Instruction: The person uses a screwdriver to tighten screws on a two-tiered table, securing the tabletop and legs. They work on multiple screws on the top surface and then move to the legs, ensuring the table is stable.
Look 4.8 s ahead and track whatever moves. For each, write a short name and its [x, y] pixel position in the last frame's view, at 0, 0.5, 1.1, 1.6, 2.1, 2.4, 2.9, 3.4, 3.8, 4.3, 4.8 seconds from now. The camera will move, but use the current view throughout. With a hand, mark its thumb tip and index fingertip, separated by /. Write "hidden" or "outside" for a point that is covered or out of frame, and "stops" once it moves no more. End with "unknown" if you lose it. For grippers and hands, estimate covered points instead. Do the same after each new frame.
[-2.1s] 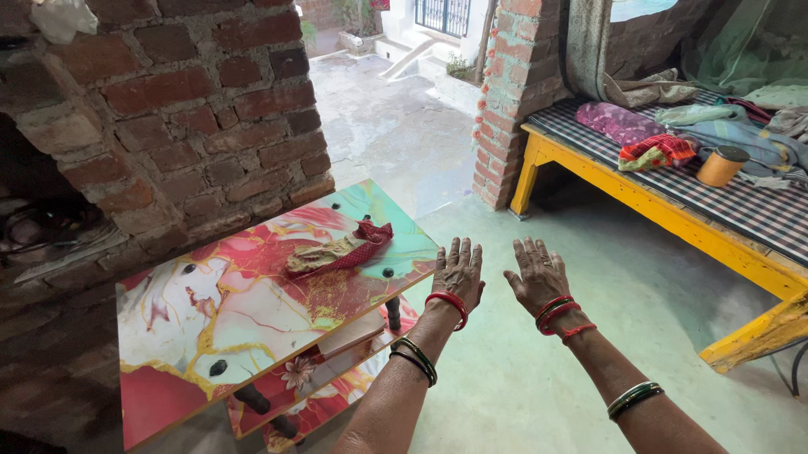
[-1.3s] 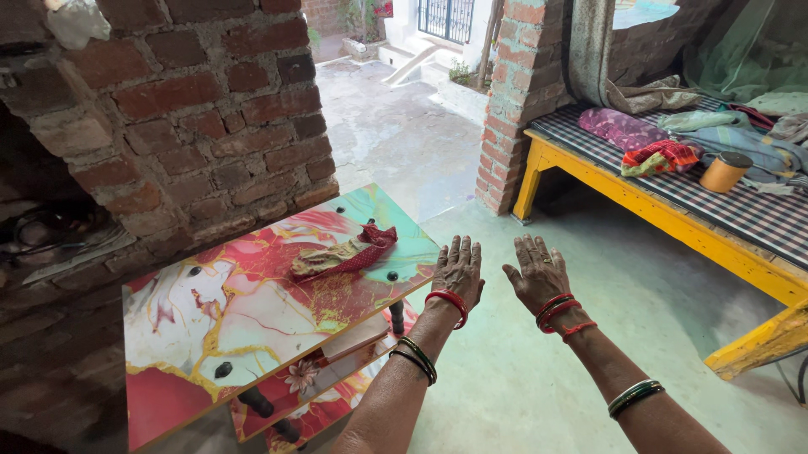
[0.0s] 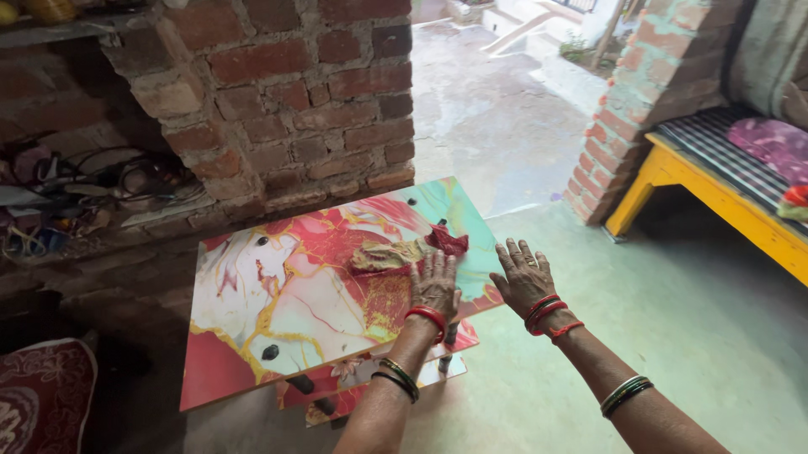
red patterned cloth: [404, 255] [404, 255] [367, 253] [349, 252] [360, 254] stops
black-handled screwdriver: hidden [447, 214] [438, 228] [440, 237] [469, 250] [490, 265] [470, 267] [466, 267] [467, 259] [470, 260] [475, 259]
left hand: [459, 292]/[449, 254] [433, 276]/[419, 248] [351, 263]/[349, 260] [363, 276]/[350, 252] [392, 287]/[381, 265] [425, 305]/[417, 285] [451, 306]/[444, 286] [464, 307]/[450, 282] stops
right hand: [493, 276]/[500, 246] [463, 259]/[460, 233] [455, 229]/[446, 213] [458, 238]/[449, 234] [480, 254]/[484, 249] [505, 273]/[506, 263] [483, 275]/[481, 268] [474, 273]/[477, 268] [468, 266]/[474, 255] [474, 265]/[485, 261] [472, 265]/[488, 262]

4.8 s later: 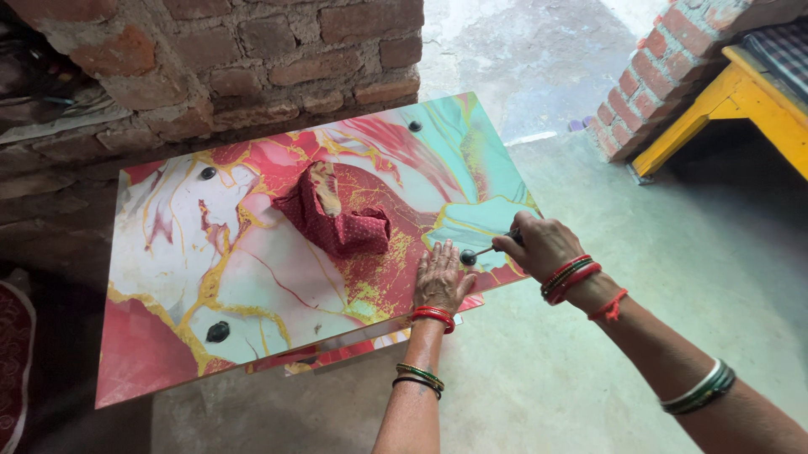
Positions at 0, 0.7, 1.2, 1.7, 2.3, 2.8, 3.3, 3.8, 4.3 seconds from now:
black-handled screwdriver: [506, 240] [497, 245] [498, 246] [501, 237] [497, 236] [493, 244] [493, 231] stops
right hand: [496, 242]/[519, 238] [505, 243]/[511, 232] [504, 249]/[506, 233] [501, 240]/[512, 226] [505, 242]/[502, 226] [498, 249]/[508, 239] [491, 234]/[516, 230] [490, 226]/[501, 226] [486, 222]/[507, 230]

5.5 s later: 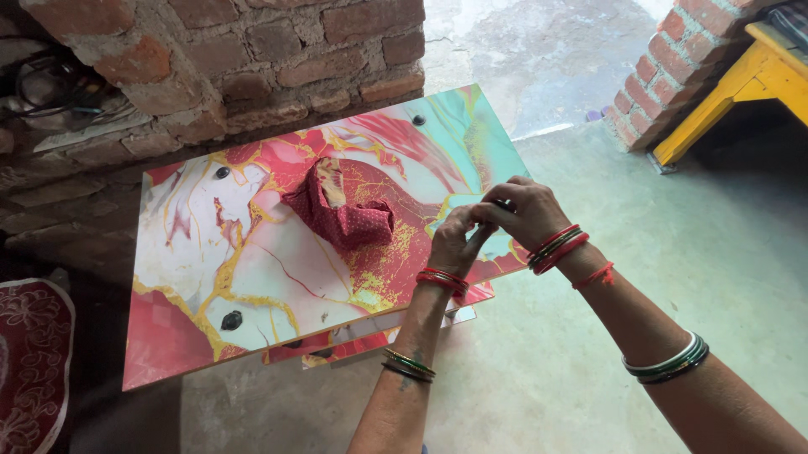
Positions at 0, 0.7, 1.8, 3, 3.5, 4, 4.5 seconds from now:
black-handled screwdriver: [494, 211] [480, 210] [459, 207] [462, 211] [478, 215] [467, 215] [459, 210]
left hand: [494, 223]/[487, 207] [491, 221]/[479, 196] [478, 212]/[461, 200] [483, 212]/[468, 199] [493, 224]/[481, 205] [485, 213]/[473, 202] [472, 209]/[461, 200]
right hand: [480, 211]/[485, 203] [496, 201]/[503, 159] [497, 279]/[505, 248] [501, 288]/[502, 246] stops

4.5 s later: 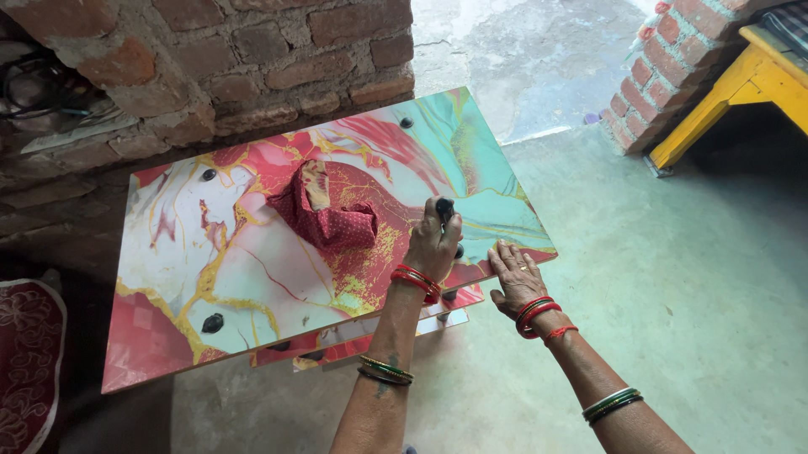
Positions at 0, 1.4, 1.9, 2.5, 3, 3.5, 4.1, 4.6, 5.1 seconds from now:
black-handled screwdriver: [446, 214] [450, 210] [458, 219] [424, 215] [439, 220] [421, 219] [374, 158] [370, 96] [388, 81]
left hand: [459, 214]/[448, 204] [462, 216]/[452, 203] [474, 230]/[457, 203] [443, 219]/[429, 202] [462, 231]/[443, 208] [441, 218]/[427, 214] [388, 154]/[384, 151] [383, 98]/[374, 91] [401, 81]/[392, 70]
right hand: [495, 294]/[492, 249] [472, 268]/[490, 235] [471, 268]/[492, 232] [470, 269]/[492, 234] [470, 267]/[492, 232] [470, 269]/[494, 235] [448, 234]/[470, 212] [428, 160]/[444, 138] [421, 153]/[441, 130]

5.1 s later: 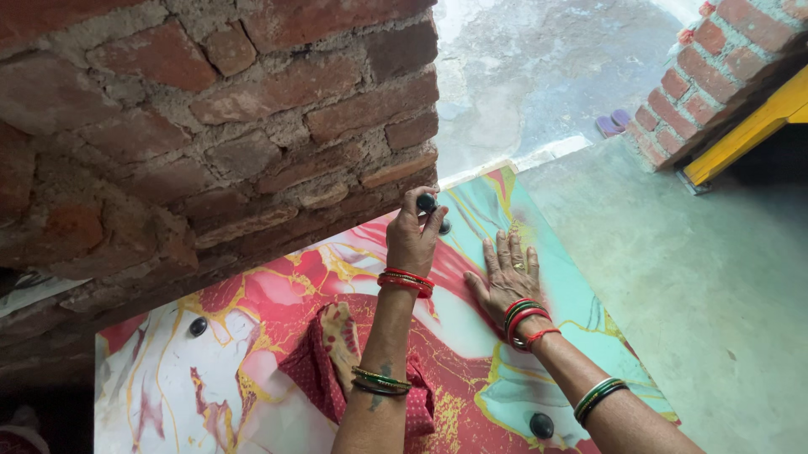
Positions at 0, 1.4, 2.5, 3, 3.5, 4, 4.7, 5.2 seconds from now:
black-handled screwdriver: [428, 207] [439, 190] [435, 191] [426, 208] [442, 285] [426, 275] [399, 273] [394, 269]
left hand: [446, 207]/[432, 192] [456, 190]/[442, 175] [458, 191]/[435, 180] [447, 203]/[429, 198] [458, 295]/[440, 279] [411, 279]/[412, 287] [386, 275]/[381, 282] [387, 288]/[380, 269]

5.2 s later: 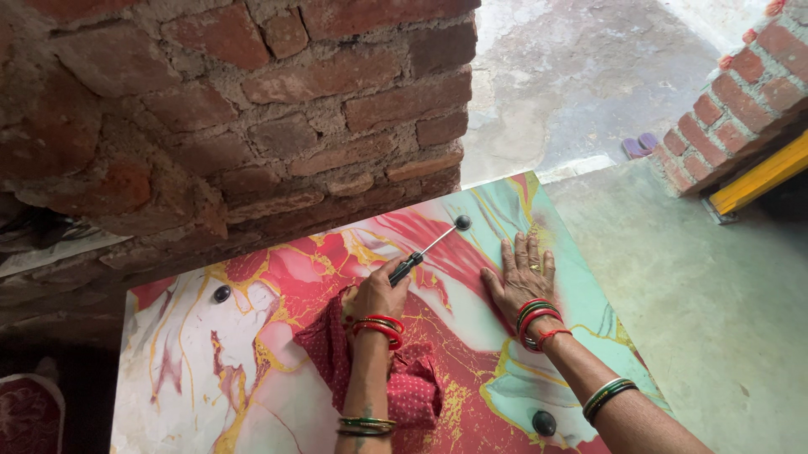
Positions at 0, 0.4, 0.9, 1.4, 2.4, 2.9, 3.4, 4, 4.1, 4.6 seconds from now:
black-handled screwdriver: [415, 259] [410, 256] [407, 250] [405, 242] [405, 227] [410, 230] [411, 234] stops
left hand: [407, 276]/[401, 258] [404, 269]/[399, 257] [401, 254]/[392, 252] [402, 245]/[393, 244] [402, 229]/[393, 228] [396, 228]/[402, 229] [397, 238]/[397, 230] [397, 243]/[408, 238] [397, 246]/[412, 237] [398, 240]/[403, 234]

